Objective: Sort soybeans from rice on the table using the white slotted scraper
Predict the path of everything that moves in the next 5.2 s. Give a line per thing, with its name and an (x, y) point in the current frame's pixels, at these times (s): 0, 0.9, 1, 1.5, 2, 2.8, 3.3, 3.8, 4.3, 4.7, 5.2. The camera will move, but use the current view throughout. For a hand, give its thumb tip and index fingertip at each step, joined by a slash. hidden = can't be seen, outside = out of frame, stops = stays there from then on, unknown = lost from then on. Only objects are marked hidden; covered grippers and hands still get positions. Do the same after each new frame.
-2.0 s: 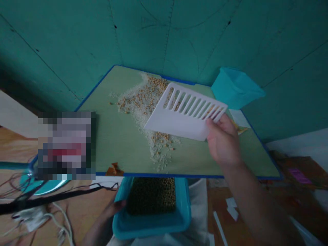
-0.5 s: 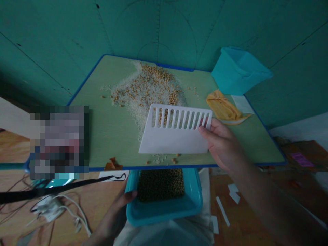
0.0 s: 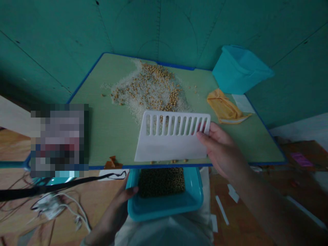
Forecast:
white slotted scraper: (173, 136) (208, 110) (214, 114) (201, 123) (187, 126) (186, 132) (185, 137) (185, 139) (190, 125) (183, 127) (181, 131)
teal rectangular basin with beans: (165, 189) (179, 184) (175, 185) (173, 186) (169, 186) (168, 186) (168, 186) (168, 186) stops
small cluster of soybeans: (167, 162) (161, 146) (161, 146) (161, 146) (161, 150) (163, 158) (166, 162) (163, 156) (160, 151) (158, 152) (158, 157)
left hand: (138, 185)/(138, 169) (153, 177)/(155, 160) (151, 178)/(152, 161) (147, 181)/(148, 163) (143, 180)/(142, 163) (141, 182)/(143, 164) (141, 183)/(144, 165) (142, 182)/(145, 164) (140, 183)/(142, 163) stops
right hand: (196, 132)/(194, 124) (230, 117)/(230, 102) (235, 117)/(237, 103) (222, 124)/(222, 114) (209, 125)/(208, 117) (209, 130)/(208, 121) (207, 134)/(206, 124) (209, 136)/(207, 126) (210, 126)/(212, 119) (204, 125)/(203, 116) (203, 129)/(202, 120)

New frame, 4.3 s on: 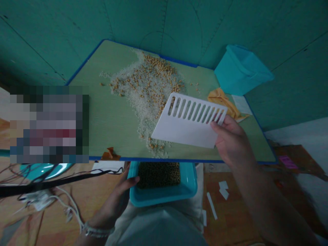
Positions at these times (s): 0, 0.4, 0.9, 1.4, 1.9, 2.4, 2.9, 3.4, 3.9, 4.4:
white slotted scraper: (190, 121) (183, 122) (181, 127) (179, 130) (183, 130) (196, 132) (189, 139) (191, 135) (188, 127) (185, 131)
small cluster of soybeans: (158, 146) (156, 147) (155, 152) (154, 156) (153, 156) (153, 156) (154, 154) (155, 152) (156, 149) (155, 155)
left hand: (136, 176)/(139, 157) (135, 177)/(138, 157) (135, 176)/(138, 158) (134, 176)/(134, 158) (131, 176)/(134, 160) (129, 177)/(134, 162) (133, 177)/(136, 160) (133, 176)/(131, 157) stops
right hand: (210, 123)/(212, 116) (204, 121)/(204, 113) (203, 125)/(203, 116) (202, 127)/(201, 117) (205, 129)/(203, 118) (217, 132)/(218, 124) (213, 141)/(213, 130) (213, 136)/(215, 131) (208, 129)/(211, 121) (207, 131)/(210, 126)

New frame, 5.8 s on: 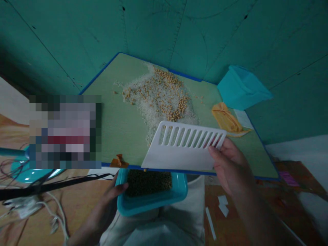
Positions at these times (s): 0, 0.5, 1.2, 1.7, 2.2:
white slotted scraper: (184, 147) (190, 151) (201, 136) (185, 136) (181, 142)
left hand: (127, 181)/(131, 167) (125, 182)/(130, 169) (125, 177)/(125, 168) (121, 181)/(123, 169) (120, 182)/(123, 171)
right hand: (209, 145)/(208, 136) (215, 155)/(214, 147) (222, 138)/(221, 131) (208, 137)/(208, 126) (204, 142)/(202, 136)

